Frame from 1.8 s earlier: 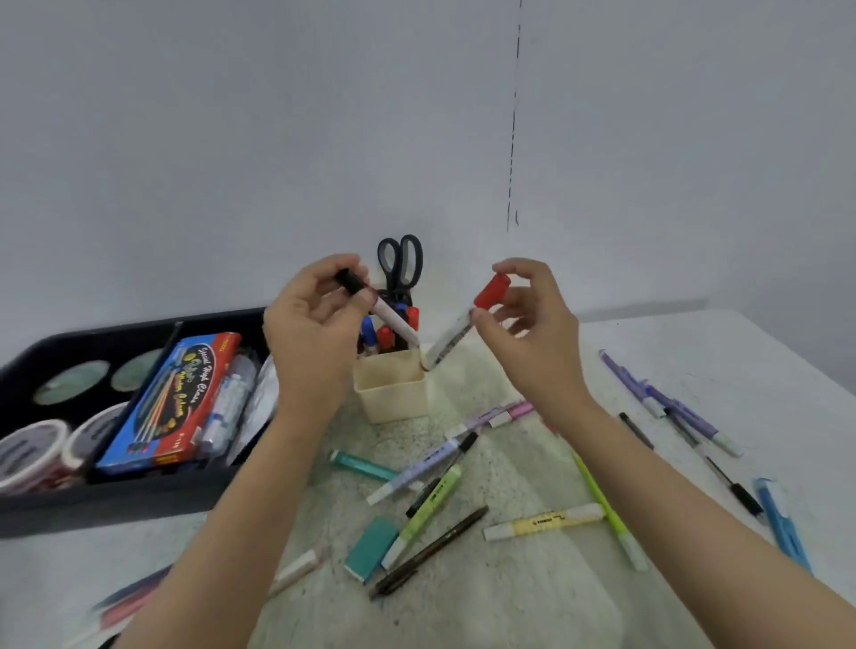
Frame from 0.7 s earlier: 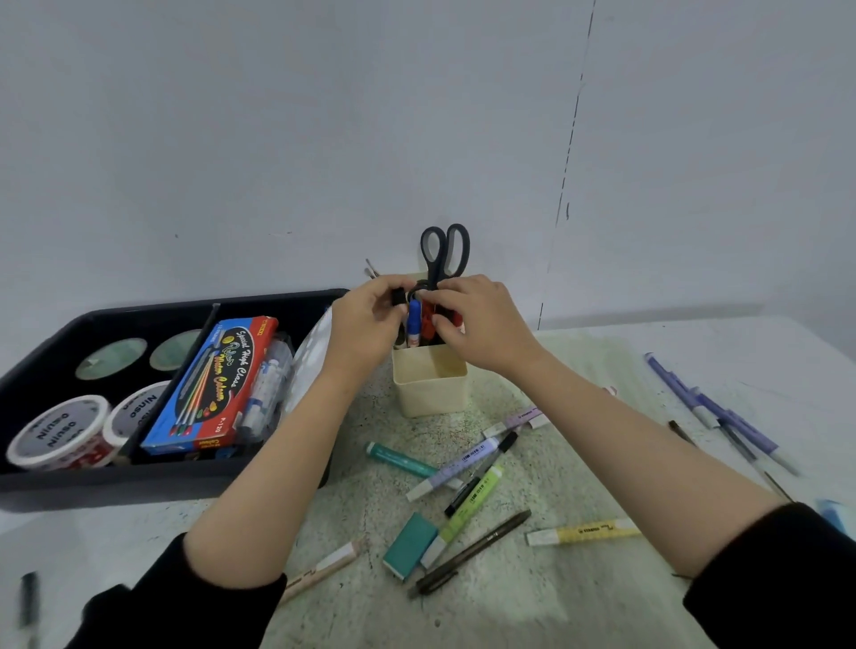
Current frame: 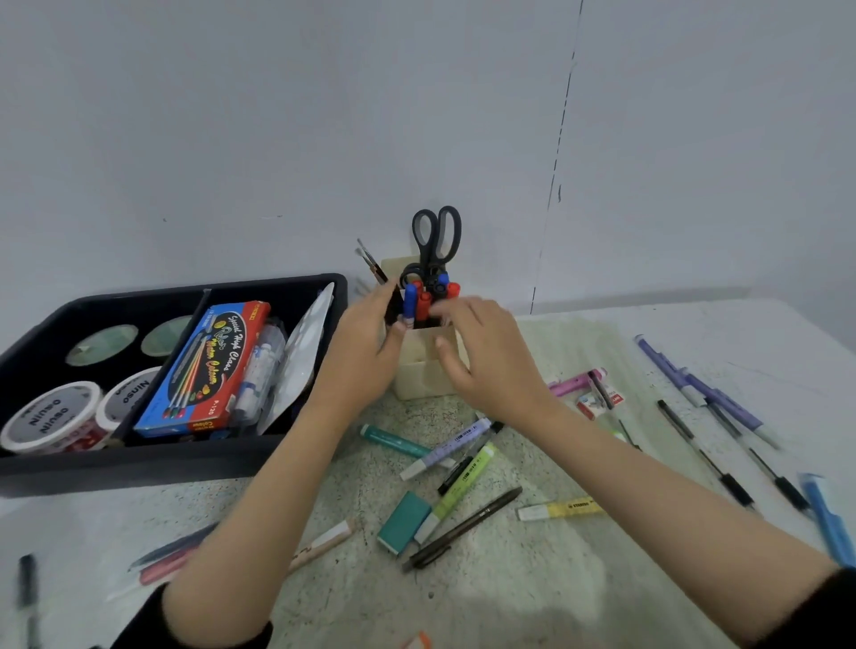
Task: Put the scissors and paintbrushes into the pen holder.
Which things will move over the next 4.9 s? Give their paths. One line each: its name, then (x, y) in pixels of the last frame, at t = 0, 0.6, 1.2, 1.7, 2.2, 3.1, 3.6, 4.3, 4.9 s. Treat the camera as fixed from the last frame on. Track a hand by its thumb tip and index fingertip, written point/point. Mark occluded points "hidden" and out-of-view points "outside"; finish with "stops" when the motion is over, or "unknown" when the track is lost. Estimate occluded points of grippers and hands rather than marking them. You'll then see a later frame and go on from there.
dark brown pen: (464, 529) (465, 494) (383, 482) (377, 472) (410, 468) (539, 456) (570, 454) (611, 462) (623, 489)
clear black ballpoint pen: (468, 460) (468, 460) (472, 454) (487, 474) (514, 422) (540, 444) (574, 446) (618, 457) (634, 489)
clear black ballpoint pen: (614, 408) (614, 408) (614, 408) (614, 408) (614, 408) (611, 418) (579, 436) (626, 451) (648, 489)
clear black ballpoint pen: (708, 456) (708, 456) (708, 456) (708, 456) (708, 456) (708, 456) (708, 456) (855, 468) outside
left hand: (404, 318)/(405, 277) (381, 470)/(394, 447) (391, 463)/(422, 451) (396, 444)/(419, 435) (426, 435)/(446, 423) (560, 442)/(580, 426) (597, 436)/(611, 422) (644, 444)/(661, 431) (682, 482)/(702, 478)
right hand: (437, 338)/(428, 316) (479, 509)/(475, 509) (521, 432)/(497, 422) (536, 448)/(525, 443) (558, 458)/(553, 462) (644, 447)/(643, 459) (686, 431)/(697, 428) (655, 466)/(695, 484) (653, 429)/(616, 396)

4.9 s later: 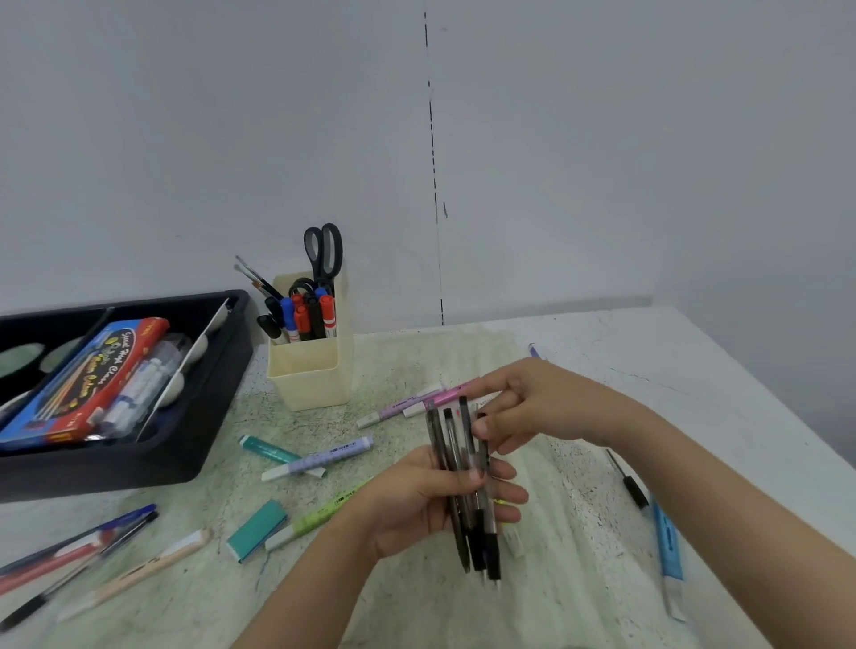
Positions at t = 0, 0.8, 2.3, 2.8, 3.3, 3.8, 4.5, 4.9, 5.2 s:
dark brown pen: (448, 490) (441, 494) (273, 312) (271, 327) (285, 355) (312, 357) (307, 361) stops
clear black ballpoint pen: (461, 490) (459, 496) (289, 316) (287, 324) hidden hidden hidden hidden hidden
clear black ballpoint pen: (469, 488) (471, 493) (306, 317) (301, 324) hidden hidden hidden hidden hidden
clear black ballpoint pen: (480, 488) (483, 491) (305, 318) (299, 326) hidden hidden hidden hidden hidden
clear black ballpoint pen: (621, 470) (621, 470) (621, 470) (621, 470) (621, 470) (621, 470) (605, 456) (596, 448) (473, 469)
left hand: (489, 479)/(511, 476) (488, 486)/(518, 491) (269, 341)/(262, 308) (281, 330)/(283, 307) (296, 370)/(300, 342) (311, 373)/(313, 347) (319, 388)/(317, 349) (432, 426)/(450, 409) (474, 464)/(490, 456)
right hand: (472, 429)/(450, 400) (461, 426)/(426, 394) (274, 280)/(260, 278) (262, 294)/(247, 298) (305, 348)/(279, 315) (326, 362)/(315, 330) (515, 386)/(514, 391) (598, 446)/(618, 469) (478, 492)/(500, 501)

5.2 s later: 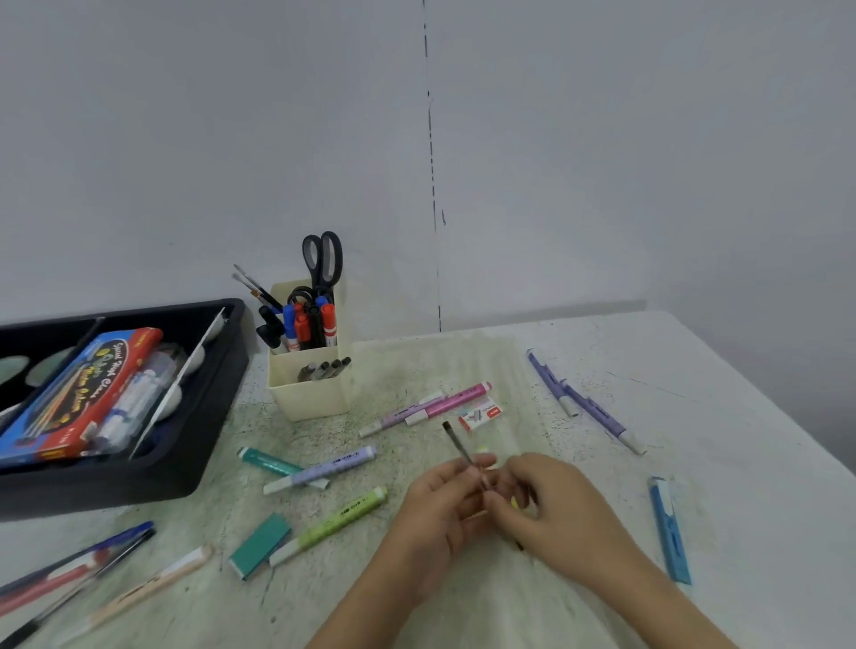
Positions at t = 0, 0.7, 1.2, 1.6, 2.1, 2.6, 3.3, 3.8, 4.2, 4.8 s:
clear black ballpoint pen: (481, 478) (90, 607) outside outside outside outside outside outside outside outside
clear black ballpoint pen: (79, 589) (79, 589) (85, 593) outside outside outside outside outside outside outside
blue ballpoint pen: (75, 557) (75, 557) (75, 557) (75, 557) (78, 558) outside outside outside outside outside
left hand: (482, 473)/(497, 464) (123, 570)/(147, 536) outside outside outside outside outside outside outside outside
right hand: (489, 501)/(510, 509) (242, 585)/(240, 576) (105, 553)/(108, 546) outside (86, 546)/(97, 540) outside outside outside outside outside

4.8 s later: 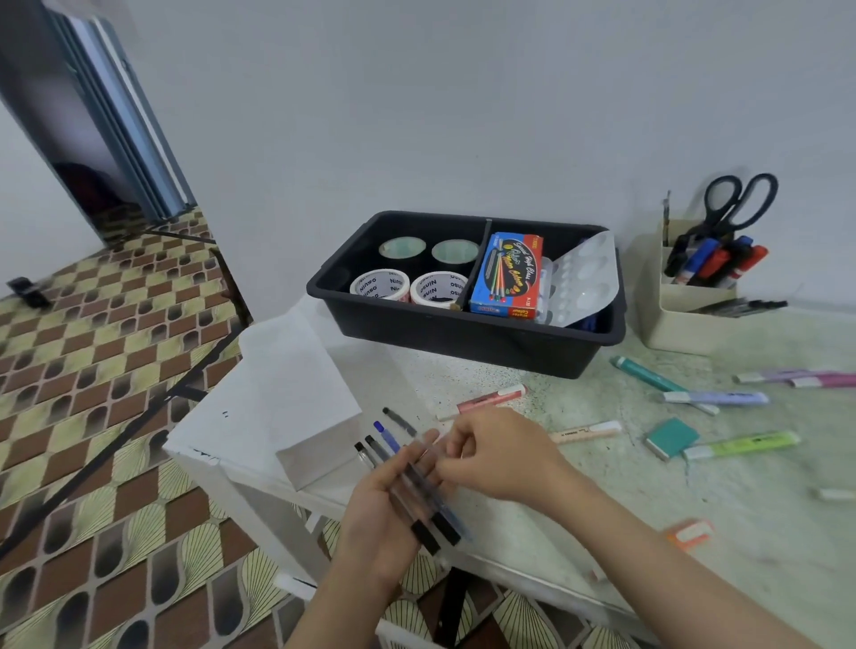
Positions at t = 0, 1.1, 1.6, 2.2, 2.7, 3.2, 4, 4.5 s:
clear black ballpoint pen: (397, 499) (503, 526) (585, 492) (701, 341) (743, 231) hidden hidden hidden
clear black ballpoint pen: (413, 491) (518, 538) (598, 503) (714, 351) (748, 237) hidden hidden hidden
blue ballpoint pen: (421, 480) (526, 532) (604, 502) (727, 354) (758, 228) (723, 267) (688, 290) (694, 291)
clear black ballpoint pen: (425, 443) (553, 566) (625, 528) (733, 371) (760, 241) hidden hidden hidden
left hand: (417, 451)/(445, 439) (560, 514)/(610, 530) (648, 489)/(698, 509) (727, 341)/(749, 340) (727, 245)/(734, 225) (710, 270)/(713, 256) (679, 292)/(707, 276) (716, 300)/(724, 271)
right hand: (438, 462)/(451, 467) (538, 465)/(517, 453) (612, 434)/(585, 421) (747, 308)/(738, 303) (760, 206)/(754, 192) (726, 248)/(716, 239) (783, 272)/(751, 259) (741, 316)/(736, 292)

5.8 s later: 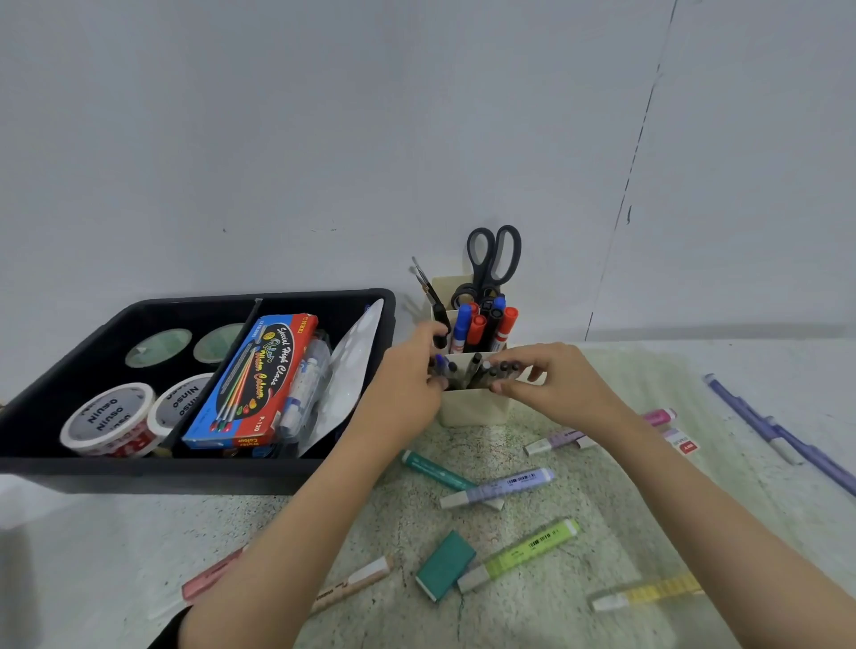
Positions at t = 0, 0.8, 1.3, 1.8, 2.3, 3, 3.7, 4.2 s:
blue ballpoint pen: (440, 365) (454, 379) stops
left hand: (442, 374)/(455, 330) (455, 401)/(472, 355) (463, 384)/(481, 366) (472, 395)/(487, 356) (468, 390)/(487, 363) (445, 396)/(463, 354) (145, 597)/(151, 580) outside
right hand: (488, 384)/(475, 359) (483, 408)/(467, 342) (490, 389)/(475, 371) (497, 385)/(477, 363) (495, 385)/(475, 366) (513, 390)/(503, 359) (352, 592)/(346, 532) outside

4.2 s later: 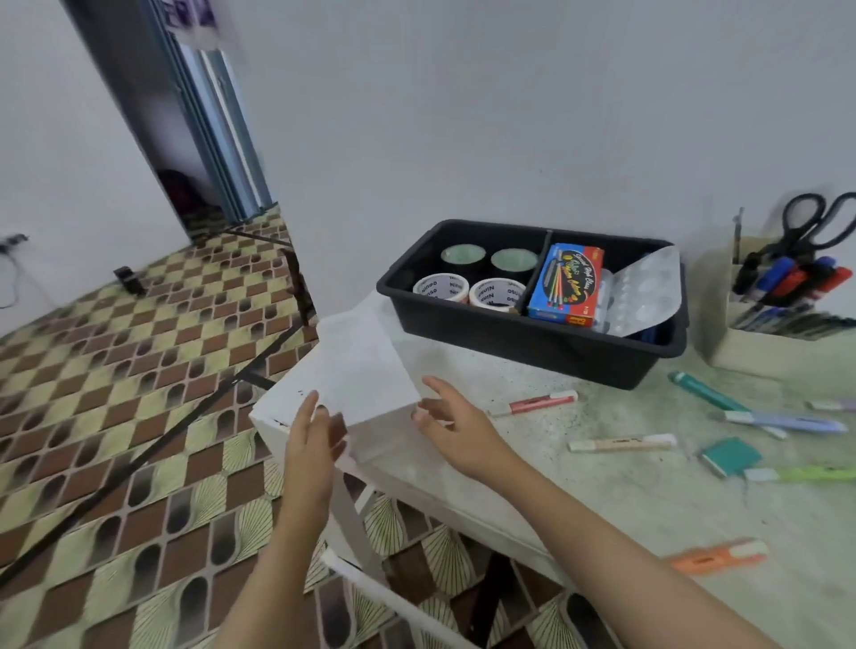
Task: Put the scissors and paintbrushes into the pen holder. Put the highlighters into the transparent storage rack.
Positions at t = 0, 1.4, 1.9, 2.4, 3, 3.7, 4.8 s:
translucent white storage rack: (368, 379) (502, 407) outside outside outside outside outside
left hand: (325, 405)/(321, 386) (488, 432)/(431, 327) (846, 464)/(852, 329) outside outside outside (761, 479)/(789, 450)
right hand: (411, 409)/(421, 372) (568, 476)/(565, 374) outside outside outside outside outside

